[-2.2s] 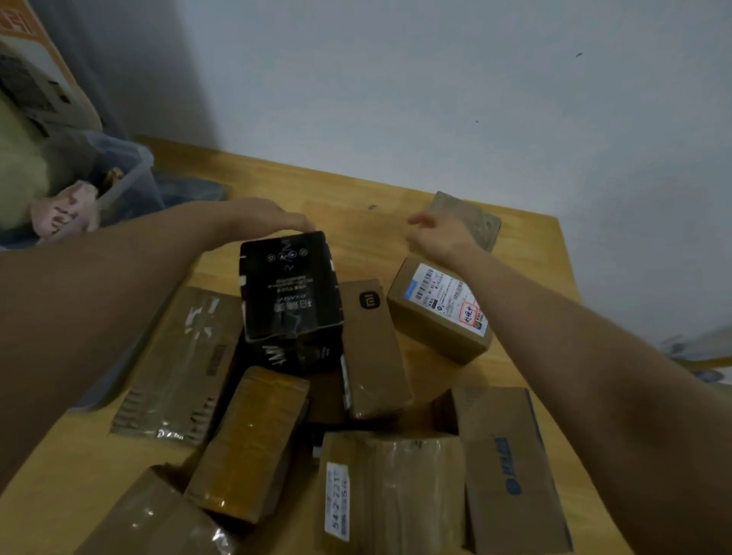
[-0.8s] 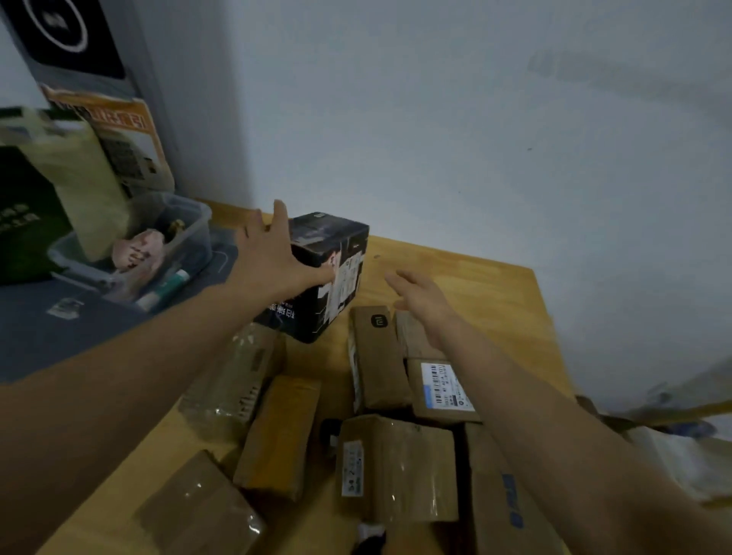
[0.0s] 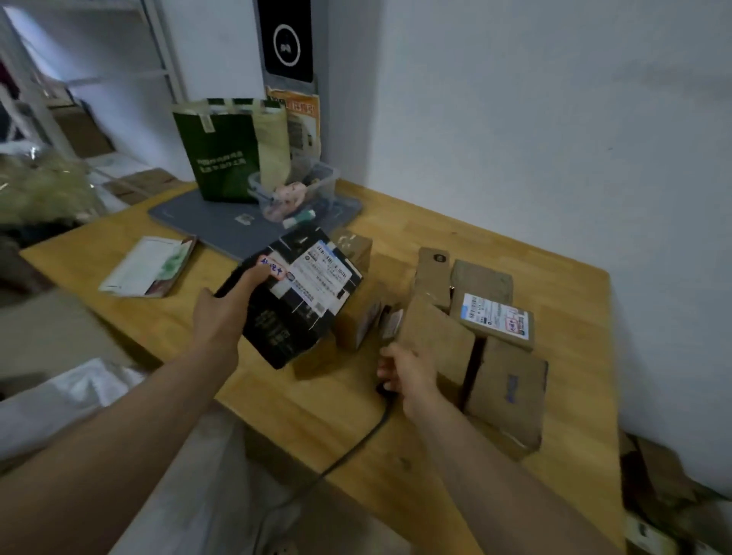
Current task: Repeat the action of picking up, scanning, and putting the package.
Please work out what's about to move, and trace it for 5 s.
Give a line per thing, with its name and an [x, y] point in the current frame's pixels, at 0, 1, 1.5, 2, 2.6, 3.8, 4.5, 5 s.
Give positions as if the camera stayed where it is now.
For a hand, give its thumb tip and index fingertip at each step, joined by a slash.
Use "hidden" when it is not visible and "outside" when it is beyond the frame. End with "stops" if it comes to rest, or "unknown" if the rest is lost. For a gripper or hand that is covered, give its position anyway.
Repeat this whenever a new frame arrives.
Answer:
black printed box: [292, 294] [240, 292] [200, 286] [168, 273] [117, 269] outside outside [26, 516]
handheld barcode scanner: [390, 349] [369, 350] [359, 332] [295, 312] [272, 325] [195, 332] [188, 381] [233, 378]
left hand: [263, 266]/[238, 283] [224, 308]/[215, 309] [190, 310]/[184, 300] [173, 307]/[153, 284] [120, 308]/[126, 290] [34, 354]/[44, 334] [1, 509]/[1, 494] [60, 475]/[20, 448]
right hand: [384, 355]/[382, 360] [341, 366]/[335, 377] [300, 365]/[314, 342] [247, 323]/[259, 313] [216, 325]/[228, 330] [123, 336]/[145, 343] [125, 390]/[144, 392] [181, 380]/[195, 386]

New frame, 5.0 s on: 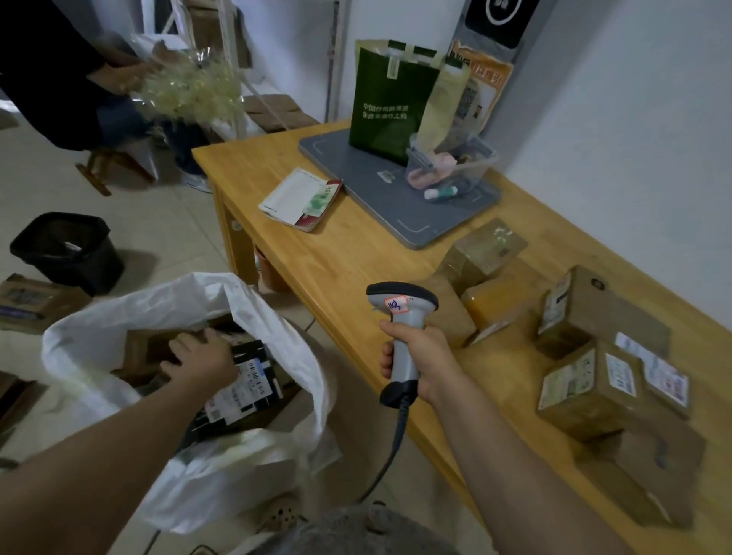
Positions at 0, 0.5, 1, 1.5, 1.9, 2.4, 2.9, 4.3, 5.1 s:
black printed box: [232, 391] [241, 397] [250, 403] stops
handheld barcode scanner: [404, 338] [508, 378] [502, 387] [492, 387] [489, 371] [488, 352] [470, 346] [242, 299] [256, 264]
small yellow-taped cardboard box: [448, 311] [458, 313] [424, 311] [405, 316] [406, 295] [391, 287] [375, 286] [197, 346] [244, 322]
left hand: [234, 361]/[207, 326] [455, 318]/[447, 264] [409, 336]/[423, 302] [421, 323]/[384, 295] [405, 318]/[374, 297] [391, 311]/[371, 291] [376, 312]/[359, 295] [180, 310]/[164, 319] [223, 305]/[218, 303]
right hand: [376, 326]/[386, 336] [482, 360]/[487, 372] [477, 369]/[482, 378] [467, 368]/[473, 379] [467, 348]/[469, 362] [454, 340]/[464, 346] [436, 334]/[445, 341] [227, 306]/[248, 300] [242, 272]/[253, 268]

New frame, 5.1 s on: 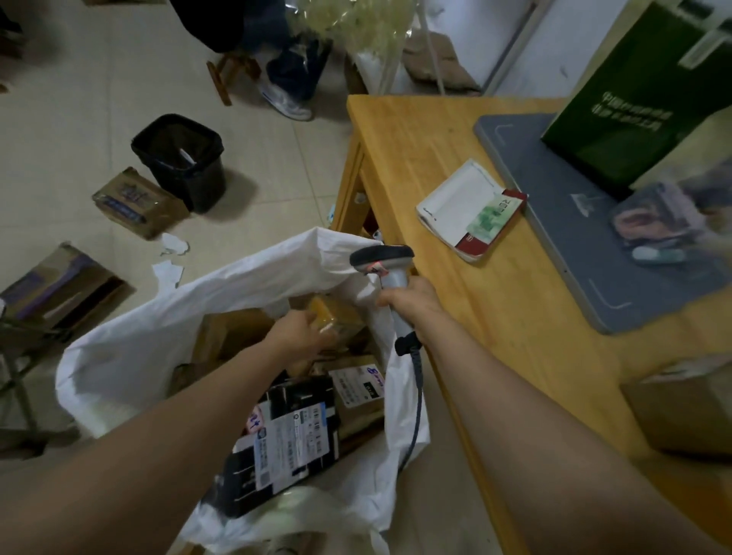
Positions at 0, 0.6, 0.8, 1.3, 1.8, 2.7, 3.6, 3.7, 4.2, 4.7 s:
handheld barcode scanner: [392, 292] [527, 371] [696, 474] outside outside outside outside outside outside outside
small yellow-taped cardboard box: [334, 322] [338, 297] [338, 297] [338, 297] [338, 297] [338, 297] hidden hidden hidden hidden
flat orange-taped cardboard box: hidden hidden hidden outside outside outside [726, 512] [724, 506] [678, 468] [650, 433]
left hand: [336, 333]/[329, 323] [432, 345]/[424, 306] [564, 402]/[553, 341] outside/[726, 461] [684, 527]/[638, 496] [583, 484]/[561, 395] [607, 441]/[579, 398] [609, 435]/[579, 389] [596, 425]/[549, 365] [569, 396]/[539, 375]
right hand: [374, 301]/[384, 292] [487, 372]/[497, 371] [654, 443]/[652, 452] outside outside outside outside outside outside outside

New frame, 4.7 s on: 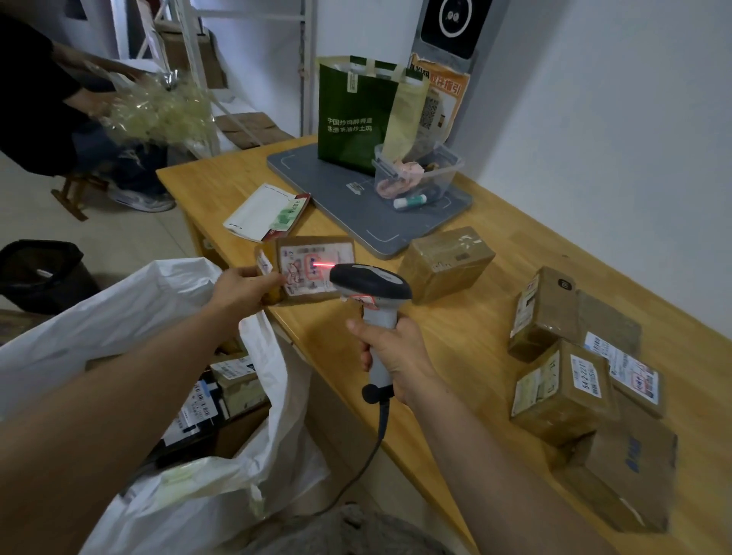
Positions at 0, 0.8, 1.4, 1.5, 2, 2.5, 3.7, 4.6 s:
handheld barcode scanner: [377, 324] [324, 338] [458, 334] [475, 334] [500, 352] [489, 369] [450, 344] [447, 339]
flat orange-taped cardboard box: [307, 269] [196, 334] [207, 334] [209, 334] [218, 334] [218, 334] hidden hidden
long clear-taped cardboard box: [446, 264] [446, 264] [437, 258] [439, 262] [416, 326] [411, 341] [369, 285] [358, 281]
left hand: [283, 277]/[272, 276] [186, 313]/[176, 326] [435, 283]/[404, 227] [438, 280]/[411, 222] [389, 366]/[408, 304] [404, 355]/[410, 309] [376, 311]/[356, 286] [362, 309]/[341, 281]
right hand: [346, 323]/[359, 324] [295, 337]/[305, 337] [433, 323]/[439, 326] [450, 323]/[457, 327] [475, 343]/[481, 345] [467, 351]/[470, 354] [420, 338]/[427, 339] [413, 335]/[423, 337]

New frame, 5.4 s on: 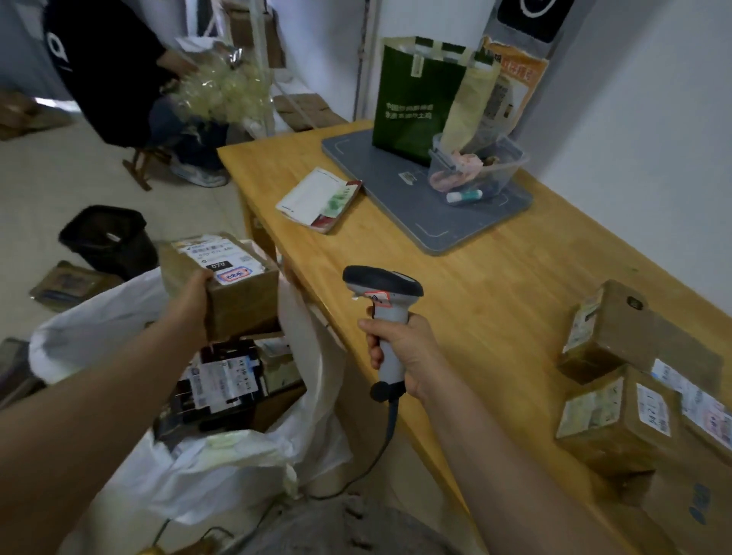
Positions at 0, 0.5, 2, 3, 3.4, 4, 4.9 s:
handheld barcode scanner: [388, 326] [359, 325] [672, 506] [625, 482] [602, 463] [567, 409] [517, 352]
long clear-taped cardboard box: [220, 284] [220, 304] hidden hidden hidden hidden [243, 288]
cardboard box with handwritten number labels: [620, 420] [620, 420] [580, 419] [484, 377] [491, 382] [470, 310] [423, 280]
left hand: [216, 270]/[213, 293] [202, 293]/[201, 302] [610, 436]/[672, 396] [509, 353]/[505, 334] [515, 403]/[493, 341] [466, 333]/[456, 327] [416, 296]/[401, 294]
right hand: [357, 324]/[367, 322] [329, 323]/[337, 322] [635, 469]/[641, 484] [592, 451]/[601, 464] [578, 429]/[576, 442] [534, 386]/[543, 395] [481, 332]/[492, 346]

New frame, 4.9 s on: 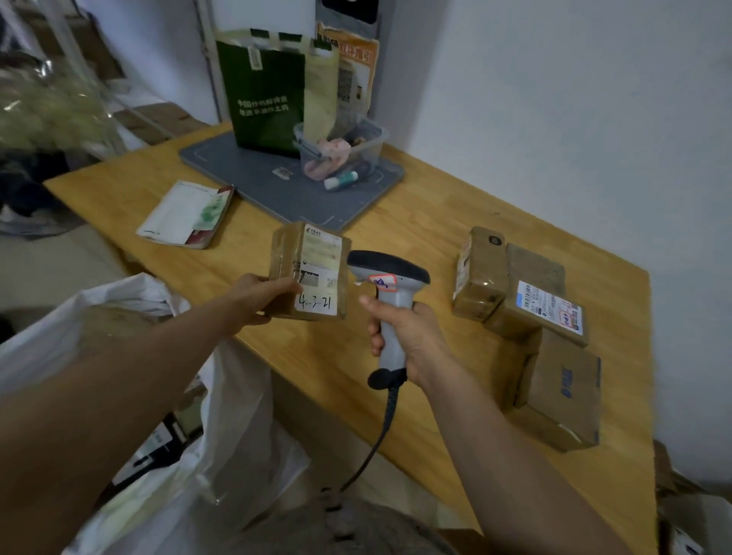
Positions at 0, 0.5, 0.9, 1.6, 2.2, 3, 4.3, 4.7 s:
handheld barcode scanner: [391, 311] [250, 332] [253, 331] [506, 354] [592, 418] [488, 373] [412, 319] [364, 312]
cardboard box with handwritten number labels: [310, 270] [28, 353] hidden hidden hidden hidden hidden [47, 409]
cardboard box with blue logo: [558, 389] [558, 389] [558, 389] [558, 389] [515, 362] [418, 332] [329, 279] [283, 271]
left hand: [299, 288]/[288, 290] [12, 355]/[10, 379] unknown
right hand: [356, 302]/[370, 312] [213, 337]/[229, 339] [222, 334]/[235, 337] [477, 348]/[486, 351] [565, 401]/[580, 404] [458, 361]/[466, 357] [382, 313]/[391, 320] [332, 306]/[347, 313]

